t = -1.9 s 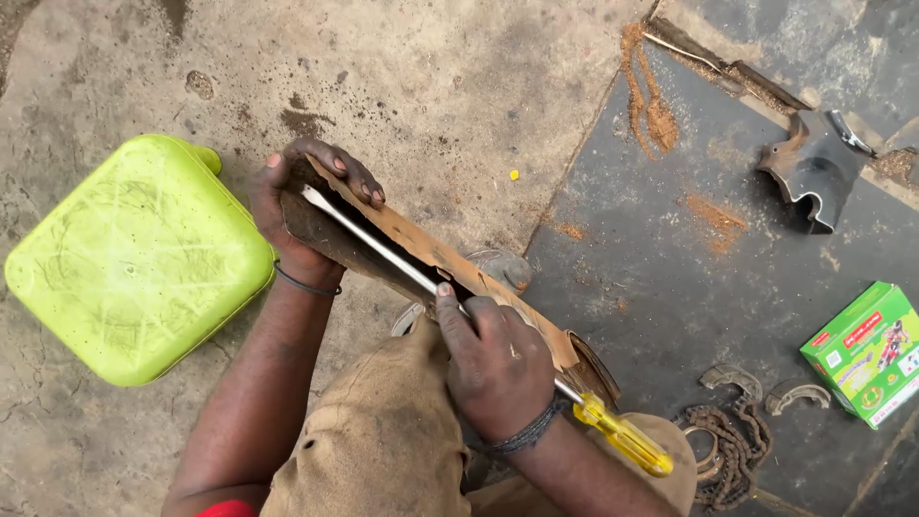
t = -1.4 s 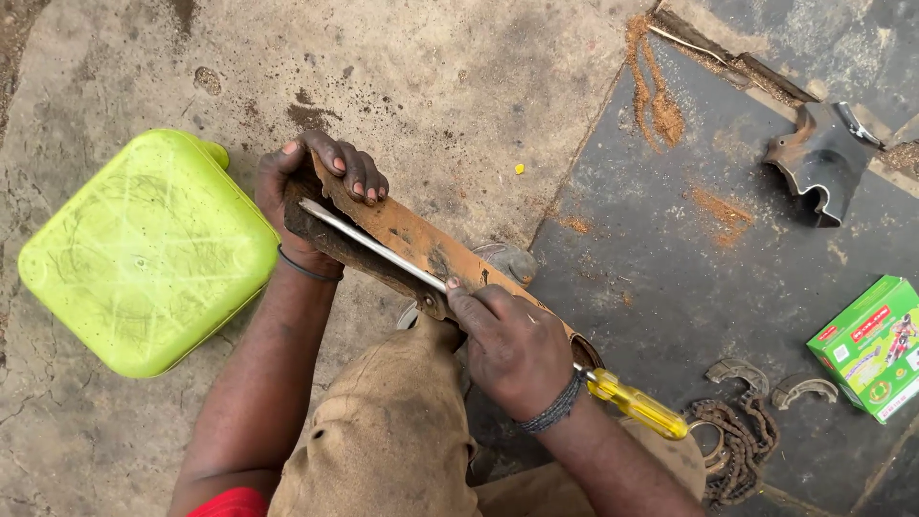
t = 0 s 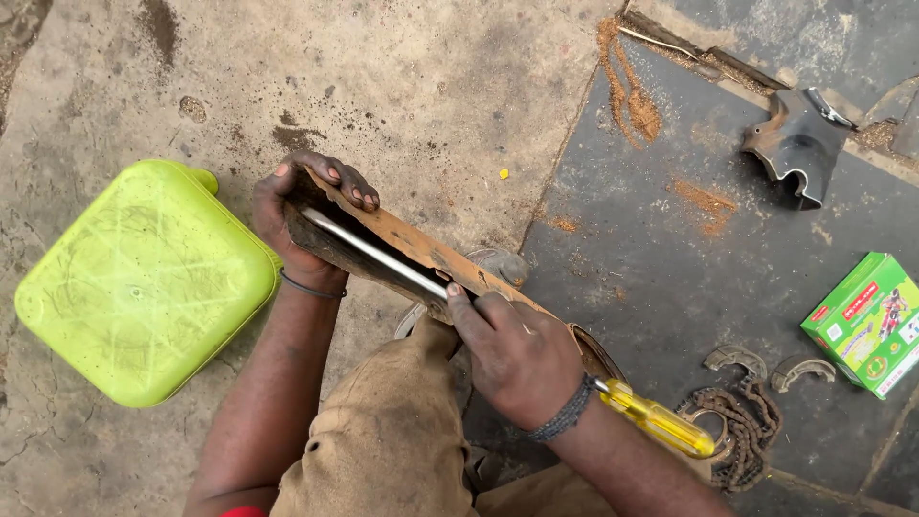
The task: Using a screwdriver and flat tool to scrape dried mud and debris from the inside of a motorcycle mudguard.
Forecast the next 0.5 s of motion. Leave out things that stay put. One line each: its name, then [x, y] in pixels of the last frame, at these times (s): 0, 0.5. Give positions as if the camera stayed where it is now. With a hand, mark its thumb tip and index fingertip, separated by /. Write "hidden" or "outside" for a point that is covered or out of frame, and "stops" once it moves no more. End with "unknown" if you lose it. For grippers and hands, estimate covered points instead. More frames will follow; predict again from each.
long yellow-handled screwdriver: [500, 326] [530, 340]
right hand: [478, 333]/[454, 291] [503, 342]/[471, 304]

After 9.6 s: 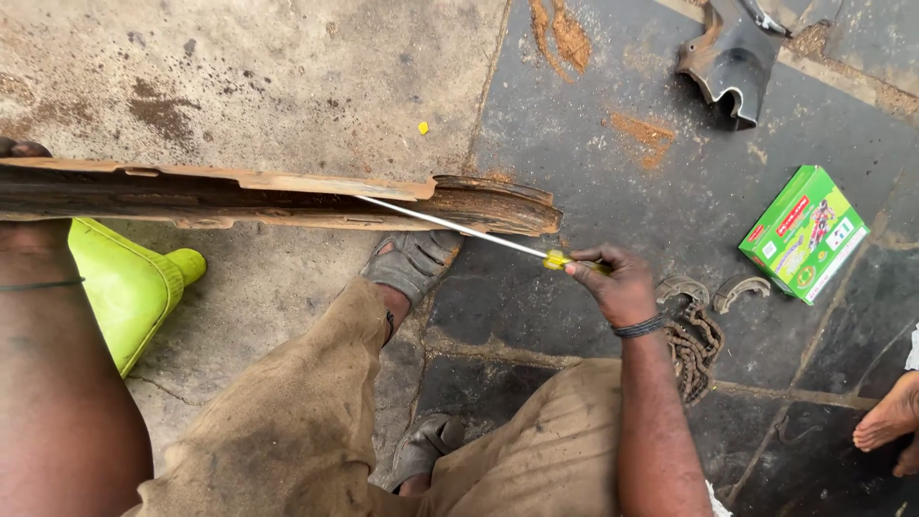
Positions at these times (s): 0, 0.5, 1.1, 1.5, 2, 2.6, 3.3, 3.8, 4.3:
long muddy metal guard: hidden [252, 205] [241, 198] [242, 200] [271, 210] [277, 199] [290, 209] [296, 211] [298, 211]
long yellow-handled screwdriver: [488, 237] [495, 239] [470, 232] [453, 230] [334, 224] [368, 237] [414, 232] [491, 243] [526, 248]
right hand: [570, 269]/[577, 257] [581, 269]/[589, 256] [558, 260]/[564, 249] [544, 261]/[552, 252] [457, 257]/[467, 249] [480, 289]/[491, 280] [534, 266]/[532, 249] [550, 281]/[546, 246] [583, 281]/[579, 250]

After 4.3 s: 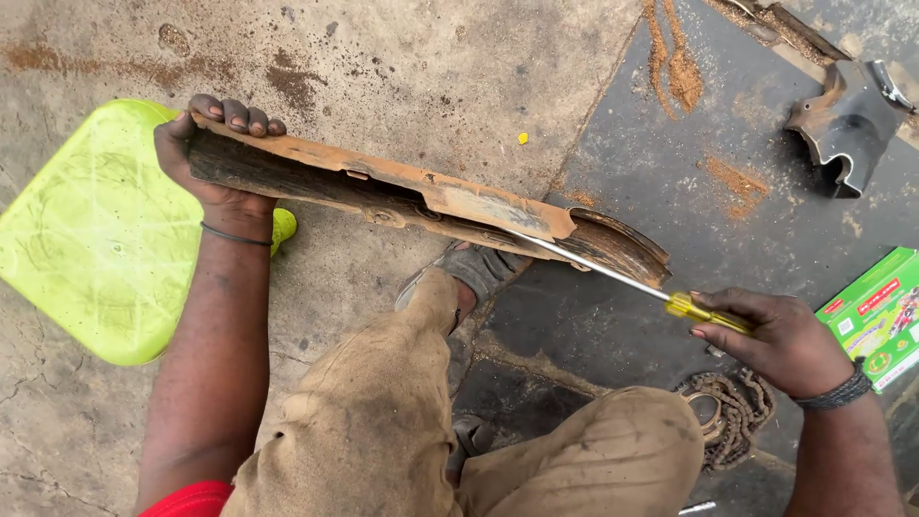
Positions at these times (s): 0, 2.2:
long muddy metal guard: [424, 198] [466, 187]
long yellow-handled screwdriver: [632, 283] [656, 275]
left hand: [178, 109]/[212, 110] [316, 215]/[306, 216]
right hand: [689, 330]/[689, 298] [655, 297]/[669, 270]

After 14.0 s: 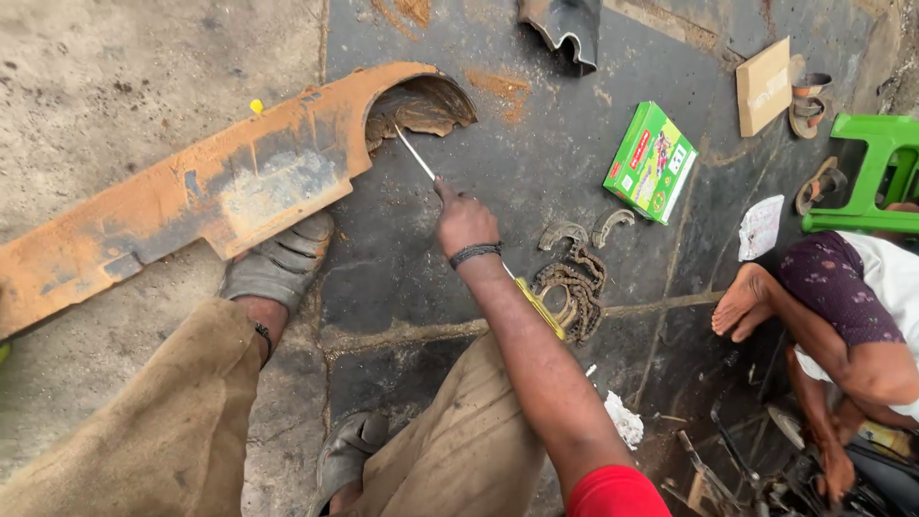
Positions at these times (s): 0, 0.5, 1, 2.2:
long yellow-handled screwdriver: [471, 225] [483, 224] [500, 259] [468, 249]
right hand: [442, 210]/[427, 188] [451, 204]/[432, 183] [467, 224]/[450, 206] [463, 242]/[452, 212]

